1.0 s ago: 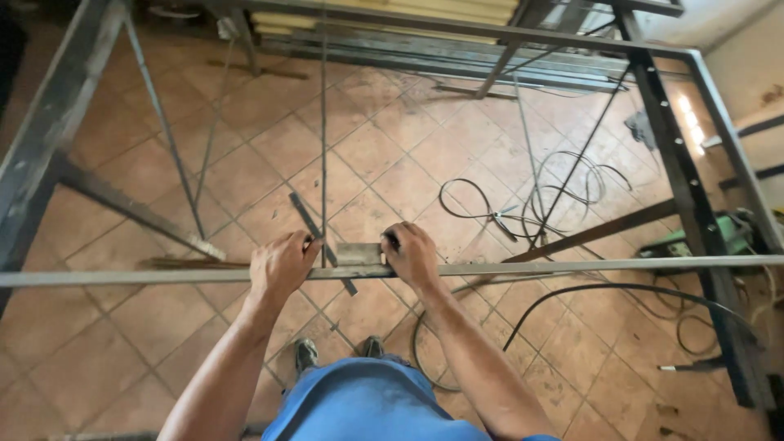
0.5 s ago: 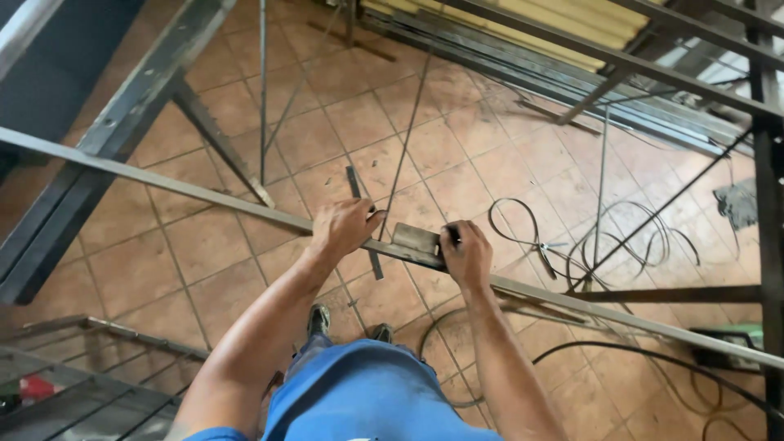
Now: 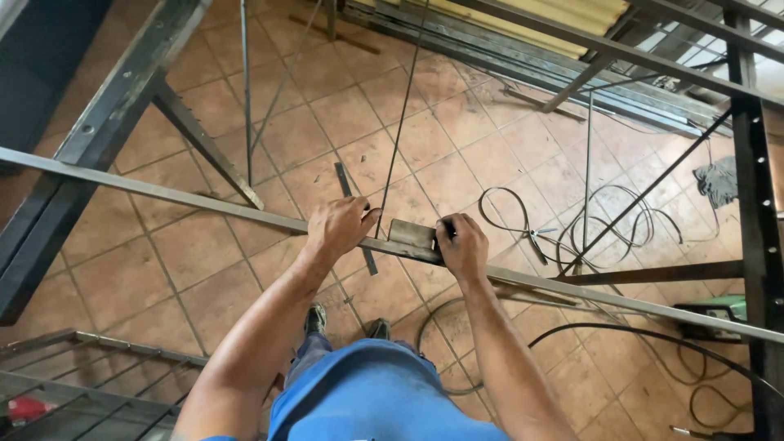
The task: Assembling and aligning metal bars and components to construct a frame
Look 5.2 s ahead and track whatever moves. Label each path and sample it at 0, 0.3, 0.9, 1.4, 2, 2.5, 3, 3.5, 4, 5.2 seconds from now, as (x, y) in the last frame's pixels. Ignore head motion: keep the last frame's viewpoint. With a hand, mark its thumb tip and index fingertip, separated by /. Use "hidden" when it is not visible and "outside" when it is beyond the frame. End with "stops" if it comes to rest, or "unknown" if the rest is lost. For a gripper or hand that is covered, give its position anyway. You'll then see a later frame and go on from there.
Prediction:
small dark metal piece: (366, 212) (365, 210) (366, 211) (435, 283) outside outside outside outside outside outside
small dark metal piece: (448, 228) (449, 228) (450, 226) (478, 317) outside outside outside outside outside outside
left hand: (377, 216)/(365, 212) (378, 215)/(365, 210) (376, 214)/(363, 210) (444, 292)/(450, 281) outside outside outside outside outside outside
right hand: (440, 224)/(443, 223) (441, 224)/(444, 224) (442, 221)/(446, 221) (469, 300)/(471, 303) outside outside outside outside outside outside

